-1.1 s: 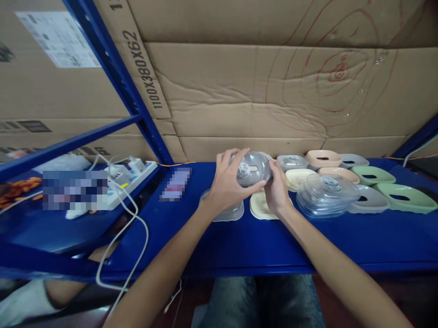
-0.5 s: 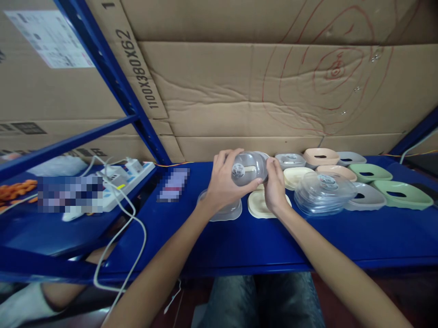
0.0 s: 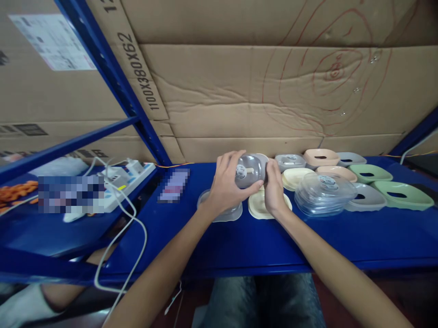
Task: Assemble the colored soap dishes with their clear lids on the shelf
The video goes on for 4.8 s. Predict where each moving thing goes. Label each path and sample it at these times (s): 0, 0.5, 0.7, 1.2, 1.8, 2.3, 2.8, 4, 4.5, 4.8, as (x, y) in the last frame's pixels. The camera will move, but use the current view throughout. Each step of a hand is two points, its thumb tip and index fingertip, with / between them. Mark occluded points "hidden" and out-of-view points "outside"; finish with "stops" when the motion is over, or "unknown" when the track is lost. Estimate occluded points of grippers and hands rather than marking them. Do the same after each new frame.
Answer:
gray soap dish with clear lid: (250, 170) (250, 170) (250, 170) (247, 167) (227, 162) (224, 178) (226, 173) (227, 164) stops
gray soap dish with clear lid: (221, 208) (221, 208) (221, 208) (221, 208) (221, 208) (221, 208) (218, 201) (223, 180) stops
left hand: (260, 182)/(249, 154) (256, 181)/(248, 154) (256, 181)/(249, 154) (234, 156)/(234, 152) (217, 149)/(219, 156) (215, 169)/(216, 175) (231, 174)/(231, 167) (238, 182)/(235, 171) (256, 197)/(259, 187) (263, 211)/(263, 203)
right hand: (270, 159)/(261, 163) (252, 164)/(258, 160) (248, 168)/(258, 160) (256, 162)/(260, 157) (260, 159)/(264, 152) (227, 203)/(228, 189) (226, 208)/(224, 195) (302, 193)/(299, 165) (312, 199)/(310, 170) unknown

